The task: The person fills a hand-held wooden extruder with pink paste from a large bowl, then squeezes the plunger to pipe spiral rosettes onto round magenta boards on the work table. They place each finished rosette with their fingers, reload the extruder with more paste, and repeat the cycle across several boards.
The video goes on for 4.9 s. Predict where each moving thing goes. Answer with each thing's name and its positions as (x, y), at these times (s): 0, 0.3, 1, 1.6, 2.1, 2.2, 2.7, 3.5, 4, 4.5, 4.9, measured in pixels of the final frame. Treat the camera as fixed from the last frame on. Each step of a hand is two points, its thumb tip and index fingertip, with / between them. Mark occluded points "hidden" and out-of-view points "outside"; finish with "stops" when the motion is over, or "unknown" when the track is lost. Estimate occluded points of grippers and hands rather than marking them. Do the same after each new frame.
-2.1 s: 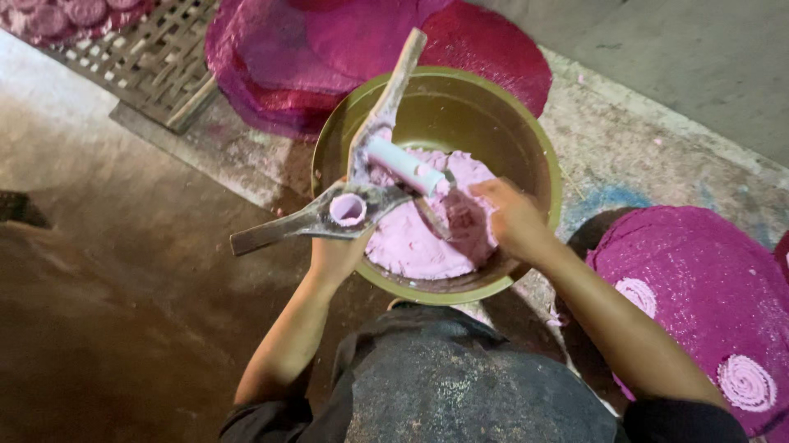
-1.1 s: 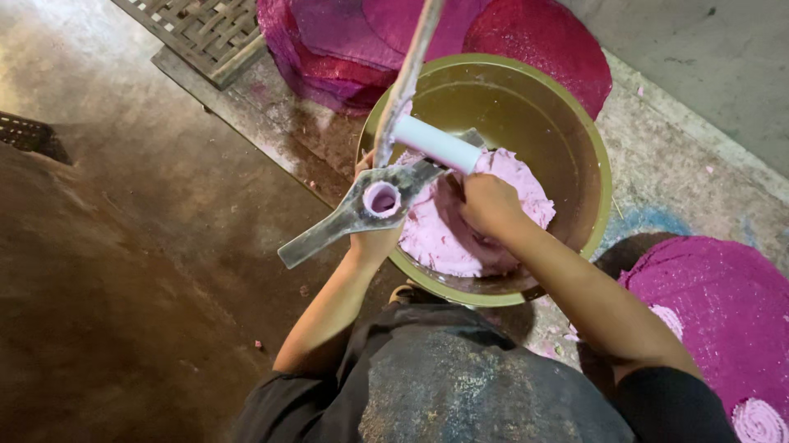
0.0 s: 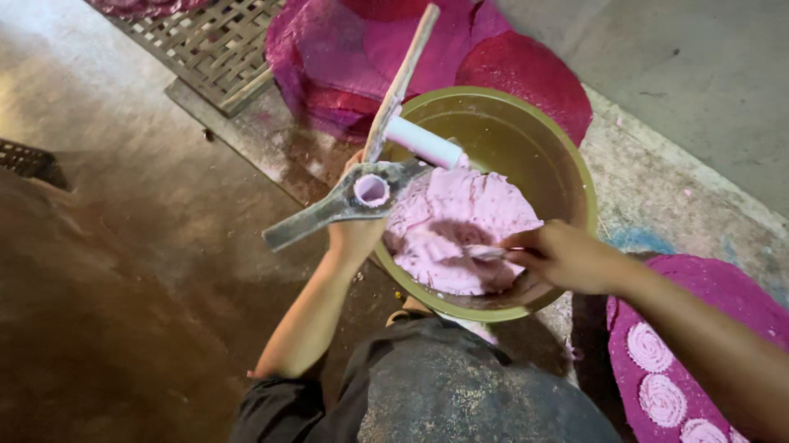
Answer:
dark wooden extruder base with copper barrel: (370, 191) (419, 215) (440, 212) (408, 190) (411, 168) (421, 170) (440, 196) (395, 178) (403, 157) (438, 168) (590, 321)
pale wooden plunger with white piston: (388, 117) (478, 167) (501, 180) (458, 135) (444, 84) (453, 83) (488, 149) (449, 132) (432, 80) (492, 91) outside
thin metal spatula: (491, 253) (517, 231) (506, 222) (495, 213) (487, 207) (481, 203) (482, 208) (490, 204) (472, 190) (463, 236) (463, 236)
left hand: (396, 187)/(383, 167) (447, 226)/(441, 179) (466, 224)/(462, 190) (435, 190)/(434, 172) (432, 173)/(422, 143) (436, 168)/(428, 142) (459, 207)/(453, 149) (425, 190)/(425, 150) (427, 156)/(408, 115) (456, 193)/(465, 184) (611, 374)/(624, 339)
right hand: (515, 258)/(502, 254) (552, 236)/(540, 240) (513, 246)/(505, 232) (546, 244)/(532, 218) (505, 242)/(496, 219) (492, 227)/(492, 202) (512, 226)/(504, 220) (537, 246)/(517, 215) (483, 218)/(475, 188) (551, 194)/(566, 130) outside

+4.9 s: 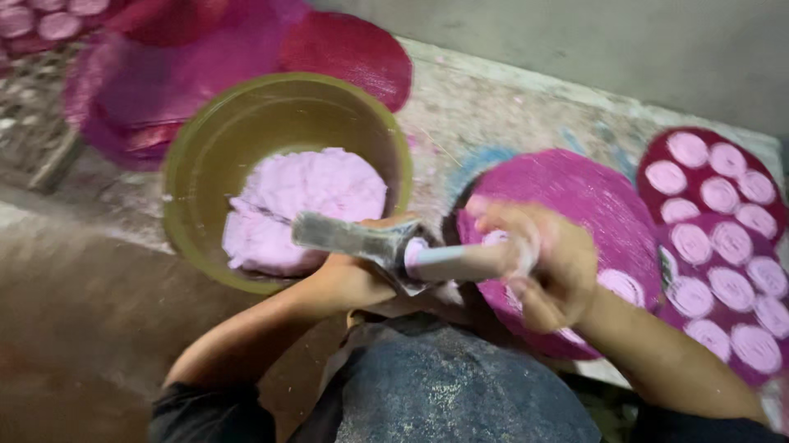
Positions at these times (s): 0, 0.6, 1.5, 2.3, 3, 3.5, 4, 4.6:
dark wooden extruder base with copper barrel: (394, 250) (473, 242) (600, 251) (528, 232) (546, 224) (549, 218) (558, 219) (563, 223)
pale wooden plunger with white piston: (512, 256) (558, 308) (665, 285) (571, 228) (594, 218) (597, 211) (605, 210) (607, 213)
round magenta mat: (561, 246) (561, 246) (543, 249) (558, 239) stops
left hand: (427, 288)/(428, 253) (490, 303)/(512, 259) (468, 240)/(457, 217) (489, 152)/(505, 143) (498, 129)/(519, 129) (506, 120)/(529, 121) (515, 120)/(539, 123) (524, 123)/(547, 127)
right hand: (514, 278)/(523, 223) (595, 356)/(570, 240) (658, 348)/(600, 299) (601, 269)/(573, 309) (621, 257)/(602, 304) (624, 251)/(603, 300) (629, 250)/(611, 299) (627, 252)/(610, 300)

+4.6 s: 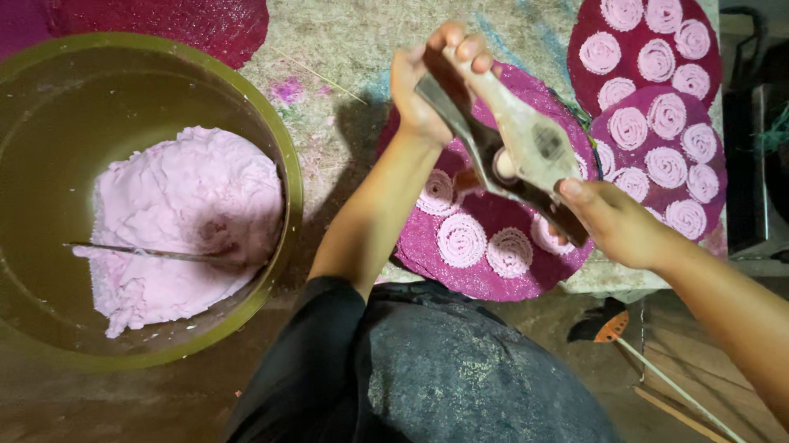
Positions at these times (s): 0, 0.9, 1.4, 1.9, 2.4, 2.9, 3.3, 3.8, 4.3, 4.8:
dark wooden extruder base with copper barrel: (491, 166) (490, 133) (425, 155) (431, 172) (498, 178) (535, 200) (545, 204) (561, 214) (531, 226) (522, 190)
pale wooden plunger with white piston: (538, 144) (541, 119) (469, 138) (479, 163) (550, 186) (586, 224) (594, 229) (611, 236) (584, 221) (559, 185)
left hand: (419, 44)/(449, 44) outside (343, 23)/(376, 24) (395, 196)/(378, 156) (420, 228)/(425, 206) (436, 213)/(440, 194) (429, 211)/(431, 191) (439, 212)/(442, 194) (486, 102)/(574, 94) (478, 79)/(491, 100)
right hand: (564, 182)/(552, 231) (561, 164)/(537, 181) (503, 172)/(486, 214) (512, 204)/(487, 217) (571, 246)/(516, 235) (585, 279)/(552, 232) (593, 276)/(563, 243) (605, 283)/(565, 253) (605, 249)/(557, 267) (585, 217)/(572, 248)

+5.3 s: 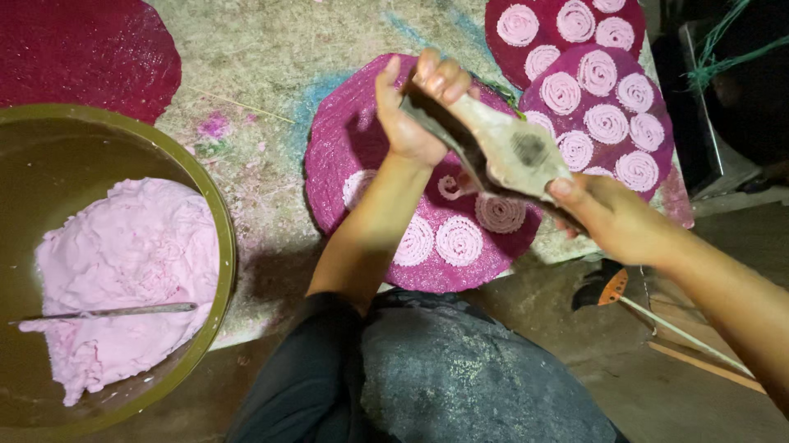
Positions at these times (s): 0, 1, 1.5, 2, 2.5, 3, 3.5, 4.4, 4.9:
dark wooden extruder base with copper barrel: (478, 166) (474, 170) (456, 177) (496, 131) (510, 114) (572, 169) (599, 190) (566, 161) (410, 199)
pale wooden plunger with white piston: (518, 153) (514, 156) (494, 157) (537, 125) (544, 117) (614, 179) (641, 207) (601, 166) (438, 171)
round magenta mat: (423, 172) (423, 172) (423, 172) (423, 172) (423, 172) (423, 172) (423, 172) (429, 186) (444, 185)
left hand: (391, 56)/(420, 80) (391, 58)/(425, 83) (381, 60)/(412, 80) (428, 2)/(494, 23) (463, 139)/(461, 110) (407, 176)/(424, 156) (406, 187)/(428, 166) (336, 214)/(318, 184) (291, 100)/(339, 113)
right hand: (557, 180)/(563, 223) (555, 183)/(561, 231) (533, 189)/(537, 236) (566, 159)/(552, 192) (566, 156)/(552, 175) (620, 236)/(561, 215) (640, 263)/(579, 225) (606, 219)/(550, 211) (476, 185)/(485, 228)

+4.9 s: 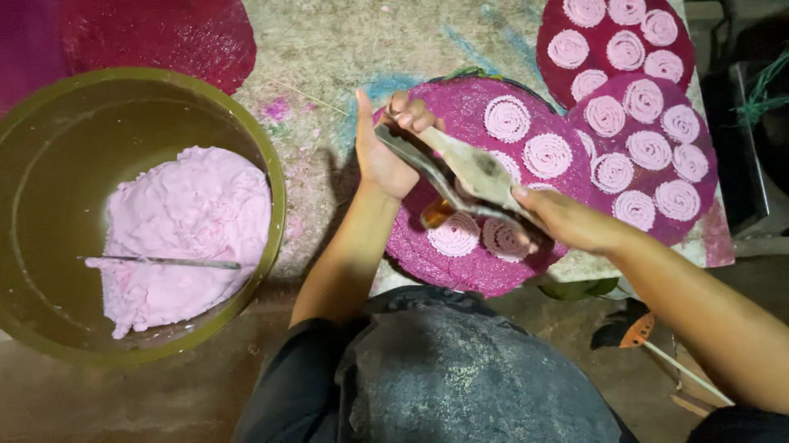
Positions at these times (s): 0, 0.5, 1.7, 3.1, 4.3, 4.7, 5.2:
dark wooden extruder base with copper barrel: (450, 194) (434, 167) (451, 171) (430, 120) (494, 151) (532, 168) (551, 164)
pale wooden plunger with white piston: (481, 170) (458, 154) (478, 149) (452, 102) (521, 148) (559, 167) (579, 165)
left hand: (354, 89)/(397, 104) (333, 81)/(366, 108) (352, 71)/(385, 97) outside/(368, 21) (411, 219)/(408, 197) (406, 224)/(408, 216) (407, 227)/(412, 214)
right hand: (515, 189)/(518, 234) (486, 172)/(488, 173) (522, 163)/(528, 198) (483, 127)/(493, 151) (548, 195)/(513, 191) (579, 217)/(541, 217) (595, 213)/(553, 215)

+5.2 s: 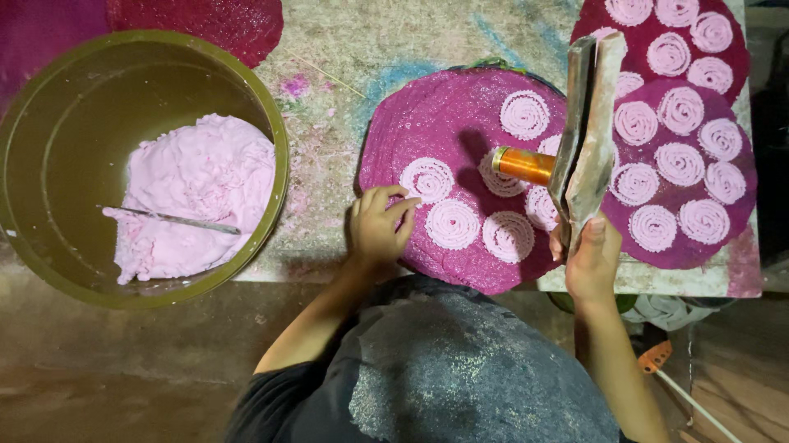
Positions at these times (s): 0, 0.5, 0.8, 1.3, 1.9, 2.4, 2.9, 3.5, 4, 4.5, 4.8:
dark wooden extruder base with copper barrel: (565, 166) (581, 175) (572, 167) (235, 329) (16, 245) (174, 212) (92, 224) (85, 249) (83, 240) (143, 217) (127, 205)
pale wooden plunger with white piston: (594, 170) (607, 175) (599, 166) (289, 342) (226, 294) (113, 152) (78, 147) (33, 164) (26, 161) (143, 142) (127, 125)
thin metal spatula: (170, 218) (170, 218) (170, 218) (170, 218) (170, 218) (170, 218) (170, 218) (194, 185) (202, 223) (187, 190) (121, 201)
left hand: (410, 215)/(417, 203) (422, 213)/(411, 207) (406, 210)/(415, 197) (242, 414)/(298, 388) outside/(35, 327) (204, 228)/(194, 202) (124, 207)/(98, 192) (109, 217)/(73, 207) (102, 211)/(58, 198) (167, 210)/(120, 171) (156, 202)/(137, 181)
right hand: (604, 221)/(561, 219) (618, 227)/(574, 228) (610, 226)/(565, 221) (343, 329)/(346, 261) (281, 286)/(287, 259) (190, 256)/(152, 163) (209, 191)/(181, 184) (209, 195)/(211, 182) (223, 229)/(205, 229) (218, 189)/(229, 184) (190, 206)/(168, 188)

